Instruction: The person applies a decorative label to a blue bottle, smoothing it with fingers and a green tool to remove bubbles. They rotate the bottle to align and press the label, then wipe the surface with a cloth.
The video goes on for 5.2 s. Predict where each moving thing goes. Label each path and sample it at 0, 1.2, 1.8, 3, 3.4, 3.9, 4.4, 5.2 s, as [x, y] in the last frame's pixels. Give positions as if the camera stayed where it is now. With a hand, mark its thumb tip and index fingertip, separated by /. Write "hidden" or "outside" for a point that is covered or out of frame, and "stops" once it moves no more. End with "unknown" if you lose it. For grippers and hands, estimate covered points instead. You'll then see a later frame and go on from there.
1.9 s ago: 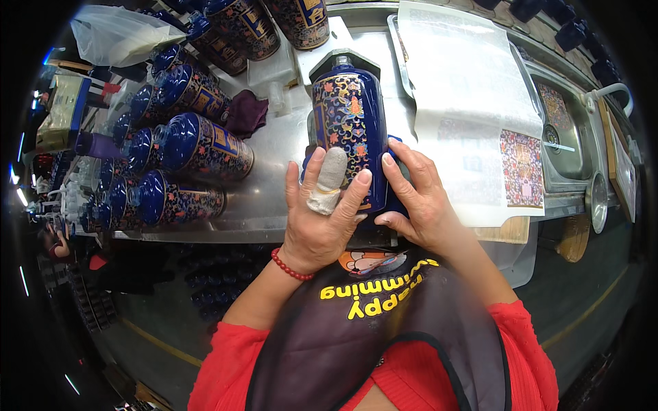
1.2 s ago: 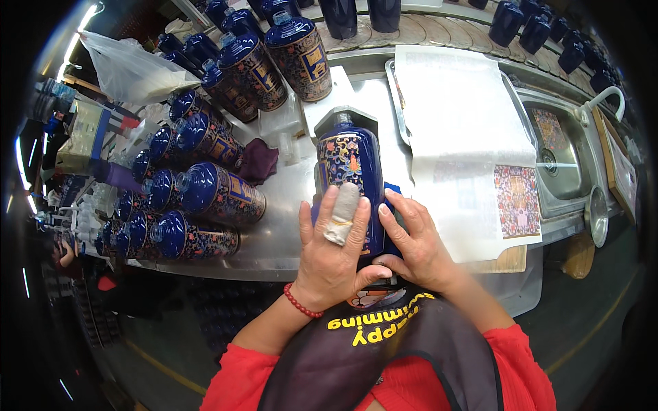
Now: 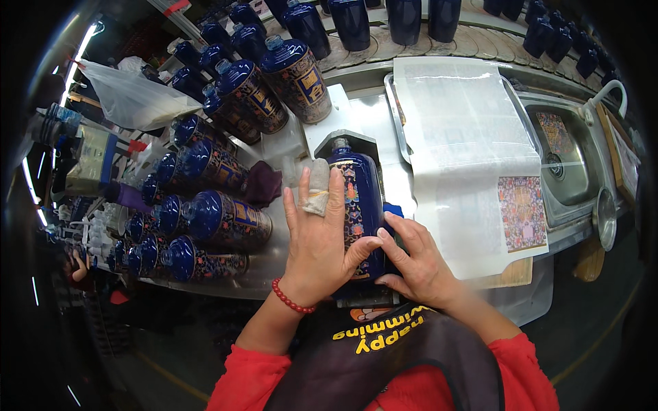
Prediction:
green scraper: hidden [418, 234] [378, 203] [363, 167] [385, 163] [404, 171] [378, 163] [399, 177]
left hand: [385, 242]/[335, 168] [360, 266]/[321, 217] [366, 264]/[324, 216] [370, 267]/[333, 222] [372, 271]/[323, 220] [375, 271]/[331, 218] [380, 275]/[342, 216] [328, 219]/[315, 162]
right hand: [383, 280]/[379, 232] [417, 235]/[422, 210] [393, 220]/[381, 209] [363, 202]/[347, 192] [375, 158]/[381, 148] [401, 152]/[403, 154] [385, 140]/[388, 137] [393, 187]/[389, 176]

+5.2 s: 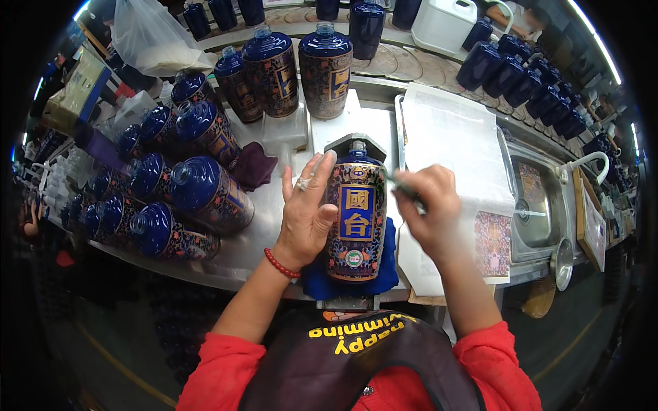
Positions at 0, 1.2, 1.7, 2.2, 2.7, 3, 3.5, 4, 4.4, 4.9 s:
green scraper: [405, 191] [339, 219] [357, 230] [405, 237] [368, 273] [366, 271] [364, 280] [388, 261] [374, 263] [379, 261]
left hand: [337, 216]/[327, 157] [356, 273]/[321, 232] [357, 274]/[323, 237] [351, 272]/[321, 213] [356, 273]/[328, 210] [353, 270]/[321, 213] [361, 271]/[320, 208] [368, 271]/[324, 210] [358, 270]/[328, 209] [358, 273]/[322, 212]
right hand: [396, 198]/[396, 188] [350, 213]/[346, 200] [378, 233]/[361, 226] [393, 272]/[386, 257] [378, 296]/[364, 290] [380, 291]/[370, 281] [386, 289]/[371, 278] [385, 256]/[392, 248] [367, 258]/[378, 246] [385, 258]/[387, 250]

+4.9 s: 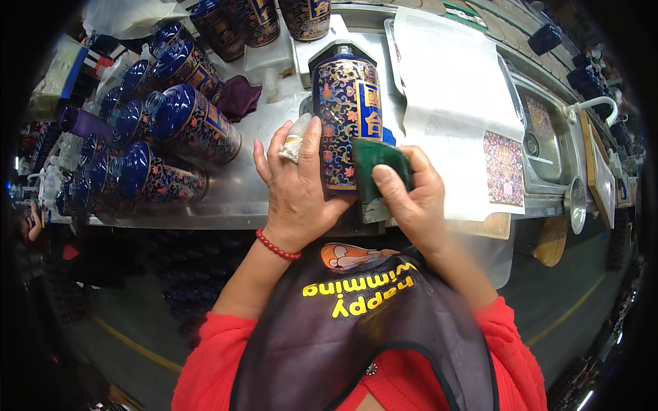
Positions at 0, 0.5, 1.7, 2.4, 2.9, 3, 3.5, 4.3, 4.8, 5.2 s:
blue bottle with floral label: [347, 121] [346, 122] [348, 119] [346, 120] [346, 120] [346, 120] [346, 122] [322, 124] stops
green scraper: [379, 175] [399, 174] [395, 174] [412, 145] [402, 154] [406, 155] [395, 89] hidden hidden hidden
floral decal label: [505, 169] [505, 169] [505, 169] [505, 169] [505, 169] [505, 169] [505, 169] [487, 173] stops
left hand: [358, 195]/[310, 125] [359, 193]/[312, 120] [333, 150]/[323, 78] [344, 211]/[350, 161] [352, 207]/[350, 151] [345, 200]/[334, 136] [368, 205]/[350, 133] [350, 205]/[290, 126] [347, 203]/[286, 127] [345, 202]/[284, 127]
right hand: [386, 170]/[387, 162] [395, 162]/[397, 159] [392, 167]/[395, 162] [411, 137]/[417, 125] [398, 147]/[404, 133] [400, 148]/[406, 133] [393, 88]/[393, 73] [503, 145]/[514, 135] [512, 147]/[516, 141] [507, 151]/[514, 145]

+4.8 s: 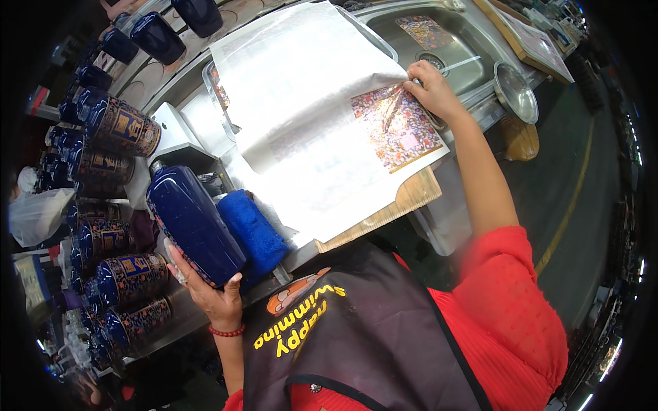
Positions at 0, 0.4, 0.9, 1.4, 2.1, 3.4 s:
blue bottle with floral label: [192, 224] [191, 223] [191, 225] [192, 225] [195, 226] [166, 278]
floral decal label: [397, 126] [397, 129] [401, 130] [400, 131] [428, 85] [196, 261]
left hand: [244, 276]/[170, 249] [239, 279]/[170, 248] [237, 279]/[169, 249] [237, 278]/[168, 249] [245, 273]/[175, 249] [198, 257]/[173, 205]
right hand: [403, 86]/[404, 77] [398, 95]/[404, 83] [416, 89]/[421, 87] [406, 96]/[411, 91] [431, 70]/[436, 69] [216, 195]/[200, 197]

